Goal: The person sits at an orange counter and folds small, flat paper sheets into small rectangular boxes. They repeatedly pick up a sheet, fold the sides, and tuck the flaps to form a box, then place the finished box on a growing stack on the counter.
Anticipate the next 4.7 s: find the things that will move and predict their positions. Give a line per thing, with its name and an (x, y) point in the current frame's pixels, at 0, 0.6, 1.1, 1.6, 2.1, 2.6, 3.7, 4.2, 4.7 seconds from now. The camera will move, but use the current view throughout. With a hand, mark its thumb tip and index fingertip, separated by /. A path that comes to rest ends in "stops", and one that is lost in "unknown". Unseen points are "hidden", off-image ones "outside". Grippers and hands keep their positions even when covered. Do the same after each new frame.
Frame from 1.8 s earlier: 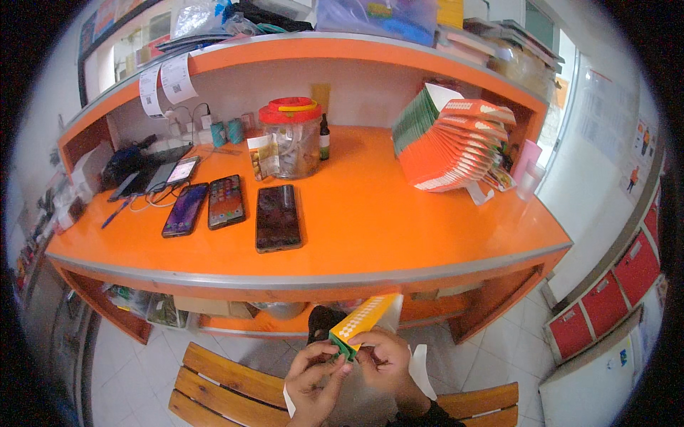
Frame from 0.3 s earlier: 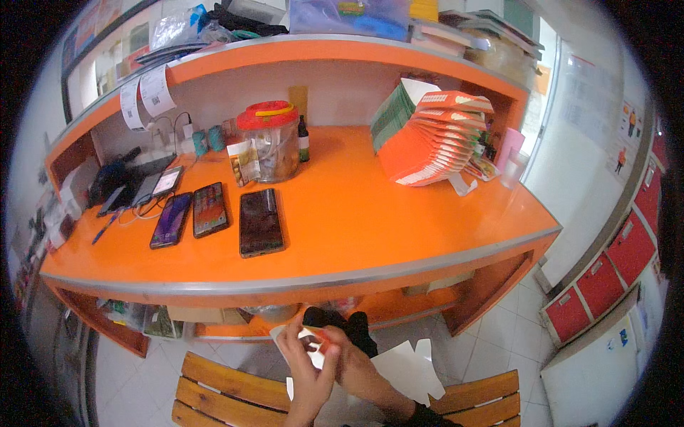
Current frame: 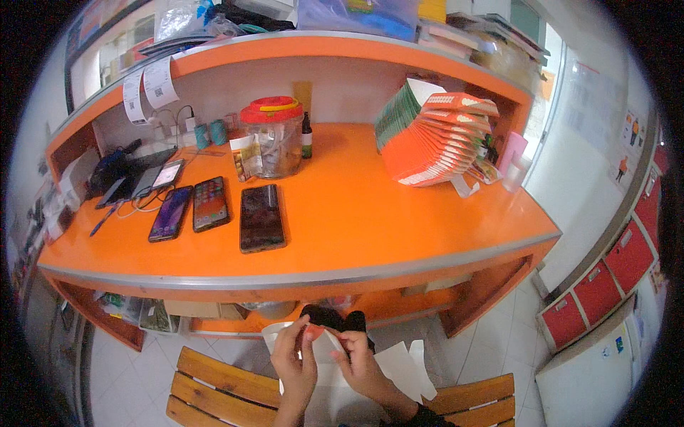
orange, green and yellow paper box: (318, 352) (314, 353) (306, 349) (336, 346) (343, 348) (359, 344) (351, 336) (379, 357) (397, 368)
left hand: (308, 335)/(306, 323) (332, 350)/(325, 344) (333, 360)/(322, 340) (302, 351)/(297, 348) (309, 352)/(301, 354) (319, 367)/(319, 359) (307, 374)/(302, 343) (344, 367)/(339, 351) (342, 358)/(338, 347)
right hand: (330, 351)/(332, 336) (338, 345)/(339, 341) (347, 355)/(346, 333) (319, 385)/(328, 367) (318, 380)/(320, 362) (325, 374)/(330, 359) (371, 372)/(360, 356) (381, 351)/(382, 340) (372, 366)/(371, 353)

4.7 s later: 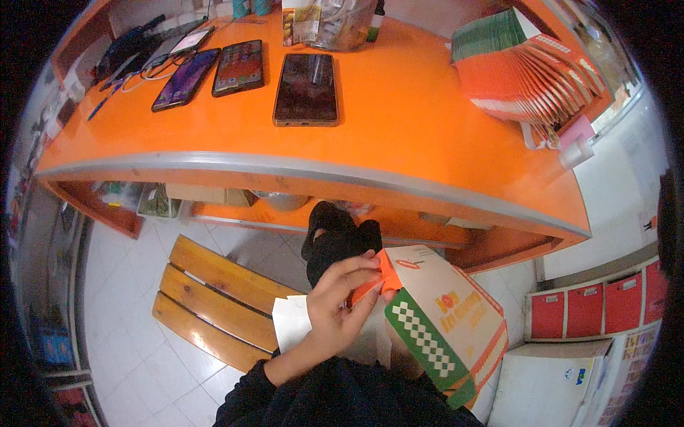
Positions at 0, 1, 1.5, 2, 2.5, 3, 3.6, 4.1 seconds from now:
orange, green and yellow paper box: (433, 315) (365, 254) (371, 279) (380, 306) (384, 309) (395, 316) (386, 297) (392, 293)
left hand: (377, 287)/(376, 274) (323, 261)/(330, 259) (313, 273)/(315, 234) (363, 278)/(348, 245) (381, 283)/(384, 247) (385, 303)/(378, 276) (366, 276)/(364, 263) (383, 293)/(379, 279)
right hand: (401, 302)/(404, 286) (426, 290)/(477, 260) (404, 275)/(419, 236) (400, 281)/(430, 262) (401, 277)/(422, 240) (405, 278)/(406, 256) (374, 274)/(385, 262) (389, 271)/(394, 260)

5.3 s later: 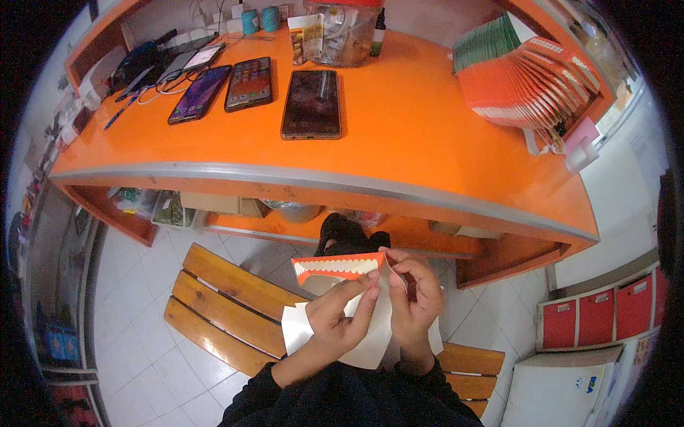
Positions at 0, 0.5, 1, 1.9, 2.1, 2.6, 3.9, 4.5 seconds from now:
orange, green and yellow paper box: (351, 297) (352, 297) (349, 290) (349, 282) (369, 313) (355, 346) (337, 311) (498, 97)
left hand: (375, 290)/(370, 276) (377, 294)/(379, 283) (367, 283)/(367, 279) (403, 333)/(399, 272) (343, 322)/(333, 275) (341, 314)/(335, 307) (317, 269)/(323, 271) (260, 203)/(308, 198)
right hand: (387, 274)/(395, 262) (398, 263)/(401, 250) (386, 276)/(401, 266) (415, 281)/(431, 261) (427, 279)/(429, 268) (384, 325)/(375, 305) (387, 307)/(397, 264) (509, 211)/(540, 129)

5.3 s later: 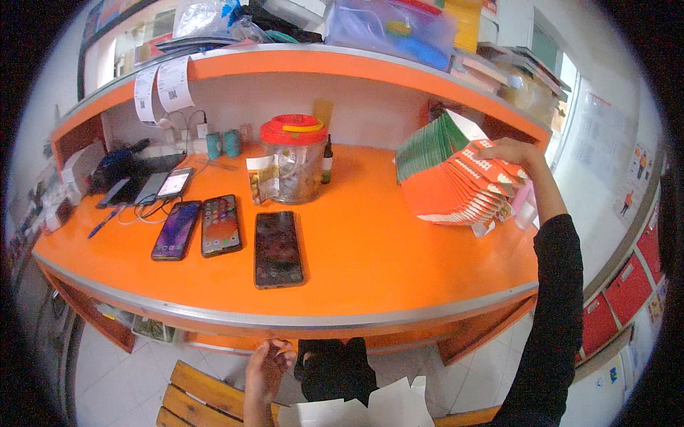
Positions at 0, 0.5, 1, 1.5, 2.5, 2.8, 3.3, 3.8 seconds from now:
orange, green and yellow paper box: (472, 149) (453, 161) (457, 139) (457, 139) hidden hidden hidden hidden
printed paper box sheet with white inside: (361, 411) (361, 411) (361, 411) (354, 419) (323, 382) (254, 406) (268, 384) (281, 387)
left hand: (263, 342)/(279, 345) (274, 350)/(283, 349) (311, 404)/(312, 398) (319, 392)/(316, 382) outside/(241, 401) (262, 422)/(237, 405) outside outside
right hand: (474, 159)/(482, 160) (437, 172)/(454, 168) (457, 113)/(465, 108) (343, 398)/(328, 370) (319, 421)/(314, 384) outside/(287, 388) (267, 423)/(263, 406) outside/(256, 415)

